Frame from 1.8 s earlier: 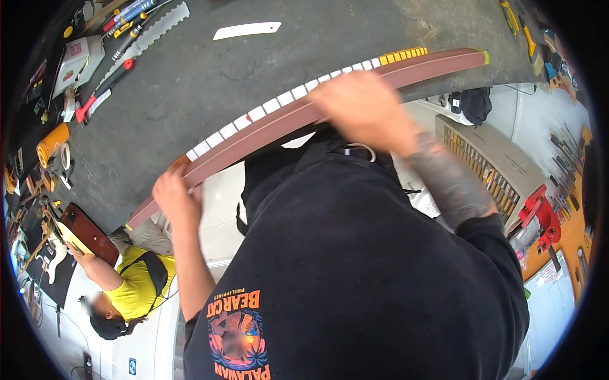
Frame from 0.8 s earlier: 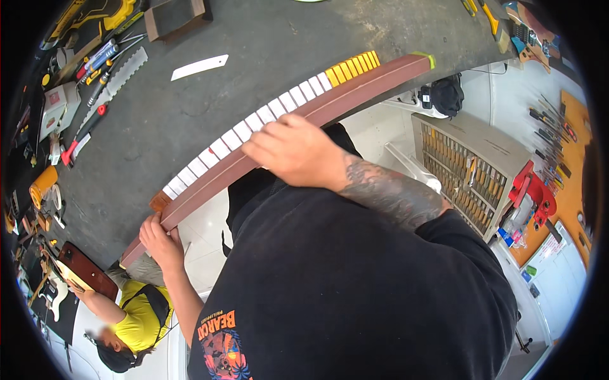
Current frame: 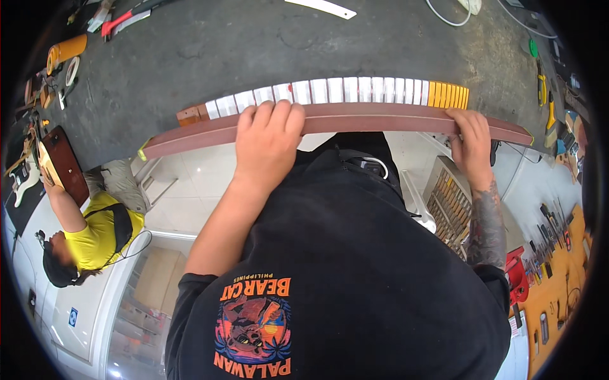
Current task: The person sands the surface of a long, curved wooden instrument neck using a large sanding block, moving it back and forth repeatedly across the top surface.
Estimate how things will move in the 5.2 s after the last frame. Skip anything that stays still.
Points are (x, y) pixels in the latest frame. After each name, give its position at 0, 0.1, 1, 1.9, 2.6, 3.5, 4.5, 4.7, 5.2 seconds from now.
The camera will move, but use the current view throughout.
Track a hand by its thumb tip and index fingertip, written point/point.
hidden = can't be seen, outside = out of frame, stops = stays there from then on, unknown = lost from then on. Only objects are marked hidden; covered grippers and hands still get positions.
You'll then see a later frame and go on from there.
long reddish-brown sanding beam: (366, 117) (344, 117) (334, 118) (266, 125) (305, 117) (279, 118) (302, 101) (307, 99) (295, 104)
left hand: (284, 135)/(288, 111) (265, 131)/(266, 118) (263, 133)/(262, 122) (187, 147)/(184, 125) (211, 145)/(208, 122) (209, 140)/(199, 119) (228, 127)/(222, 102) (223, 127)/(217, 101) (203, 135)/(200, 111)
right hand: (455, 133)/(447, 110) (439, 129)/(429, 108) (433, 128)/(423, 108) (343, 132)/(331, 111) (382, 125)/(370, 106) (356, 123)/(345, 105) (385, 110)/(373, 89) (385, 106)/(373, 84) (352, 112)/(347, 91)

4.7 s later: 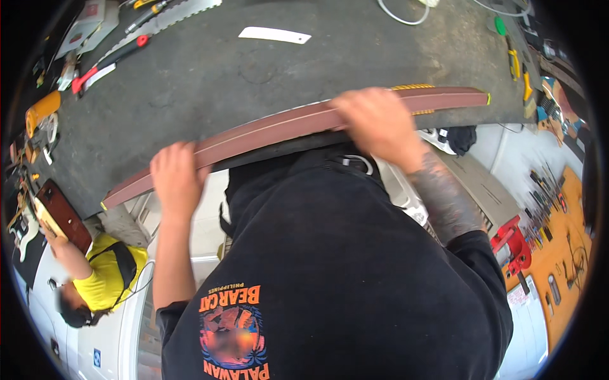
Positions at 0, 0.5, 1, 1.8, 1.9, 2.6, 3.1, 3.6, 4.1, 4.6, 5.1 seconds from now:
long reddish-brown sanding beam: (276, 128) (266, 134) (264, 145) (320, 138) (273, 149) (237, 161) (234, 159) (239, 156) (246, 145) (276, 132) (311, 114)
left hand: (204, 165)/(194, 144) (188, 175)/(181, 154) (194, 179)/(186, 160) (263, 159)/(261, 147) (213, 175)/(206, 158) (185, 187)/(176, 168) (183, 186)/(172, 167) (181, 184)/(169, 164) (180, 178)/(169, 160) (206, 164)/(195, 144) (240, 148)/(235, 122)
right hand: (352, 120)/(336, 103) (320, 134)/(312, 115) (331, 142)/(319, 126) (411, 125)/(397, 110) (353, 140)/(340, 124) (315, 151)/(298, 136) (310, 151)/(290, 138) (309, 151)/(287, 135) (313, 142)/(289, 124) (346, 130)/(331, 112) (391, 112)/(376, 91)

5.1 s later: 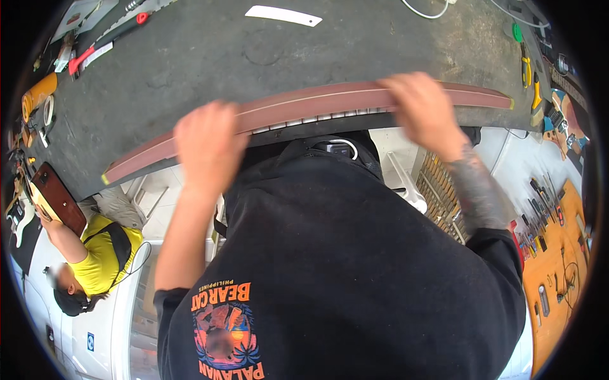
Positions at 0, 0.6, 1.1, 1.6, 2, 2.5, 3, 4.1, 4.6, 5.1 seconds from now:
long reddish-brown sanding beam: (314, 101) (277, 117) (299, 125) (331, 116) (324, 121) (295, 129) (255, 138) (271, 120) (236, 123) (224, 131)
left hand: (238, 133)/(233, 107) (209, 148)/(199, 126) (236, 151)/(226, 130) (268, 137)/(264, 118) (257, 145)/(249, 130) (231, 156)/(226, 134) (200, 163)/(190, 147) (208, 149)/(197, 128) (181, 153)/(167, 134) (171, 162)/(159, 144)
right hand: (398, 104)/(385, 81) (365, 112)/(345, 94) (384, 121)/(369, 105) (411, 118)/(402, 102) (399, 121)/(395, 105) (374, 127)/(365, 108) (335, 133)/(317, 116) (352, 116)/(337, 98) (307, 115)/(287, 100) (286, 124)/(273, 109)

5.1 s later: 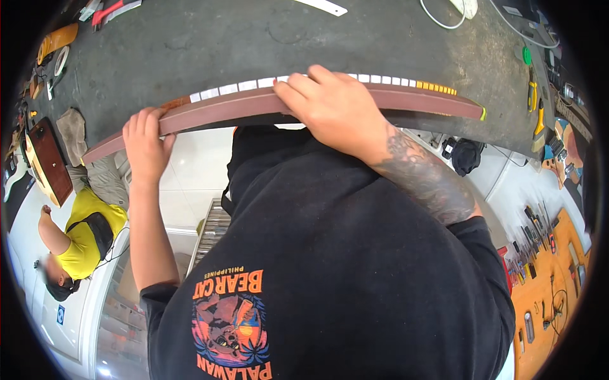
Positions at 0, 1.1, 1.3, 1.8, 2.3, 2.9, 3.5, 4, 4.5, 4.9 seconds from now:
long reddish-brown sanding beam: (233, 105) (233, 125) (311, 116) (266, 121) (239, 123) (255, 118) (284, 110) (248, 112) (246, 103) (286, 96)
left hand: (172, 131)/(164, 108) (177, 143)/(173, 119) (243, 127)/(242, 114) (197, 141)/(199, 122) (170, 146)/(171, 122) (185, 137)/(187, 117) (210, 127)/(210, 110) (173, 138)/(175, 112) (174, 131)/(176, 104) (206, 121)/(209, 94)
right hand: (298, 106)/(287, 89) (307, 130)/(292, 109) (392, 132)/(379, 107) (345, 131)/(330, 108) (305, 129)/(290, 110) (334, 127)/(315, 102) (364, 121)/(353, 97) (319, 116)/(307, 96) (312, 109)/(301, 86) (368, 107)/(353, 85)

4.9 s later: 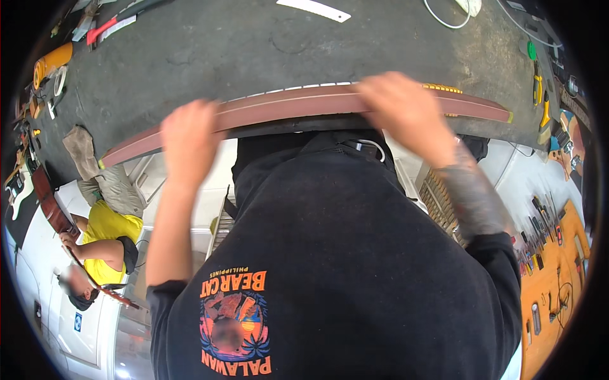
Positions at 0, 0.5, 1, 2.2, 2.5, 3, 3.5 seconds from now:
long reddish-brown sanding beam: (293, 104) (332, 109) (343, 117) (281, 128) (333, 120) (310, 132) (310, 170)
left hand: (215, 131)/(216, 105) (254, 131)/(256, 111) (270, 139)/(271, 115) (207, 151)/(209, 129) (259, 142)/(263, 117) (238, 155)/(244, 129) (244, 193)/(237, 170)
right hand: (375, 110)/(360, 89) (412, 116)/(399, 96) (419, 125)/(407, 102) (358, 132)/(344, 115) (413, 128)/(399, 107) (387, 138)/(376, 118) (390, 171)/(377, 152)

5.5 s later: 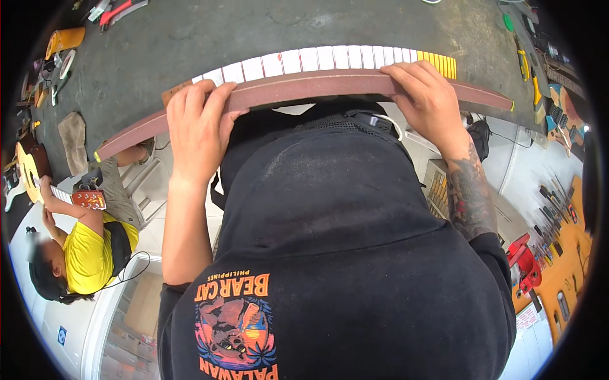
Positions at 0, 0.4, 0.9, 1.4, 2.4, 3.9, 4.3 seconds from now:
long reddish-brown sanding beam: (309, 85) (306, 79) (356, 85) (276, 93) (316, 86) (355, 76) (266, 86)
left hand: (238, 111)/(232, 83) (235, 106)/(224, 74) (274, 110)/(275, 80) (186, 132)/(184, 102) (204, 124)/(209, 95) (261, 107)/(264, 80) (157, 132)/(156, 108)
right hand: (398, 94)/(387, 68) (395, 87)/(387, 59) (451, 97)/(445, 72) (382, 98)/(364, 69) (415, 88)/(400, 71) (452, 82)/(437, 62) (345, 83)/(330, 63)

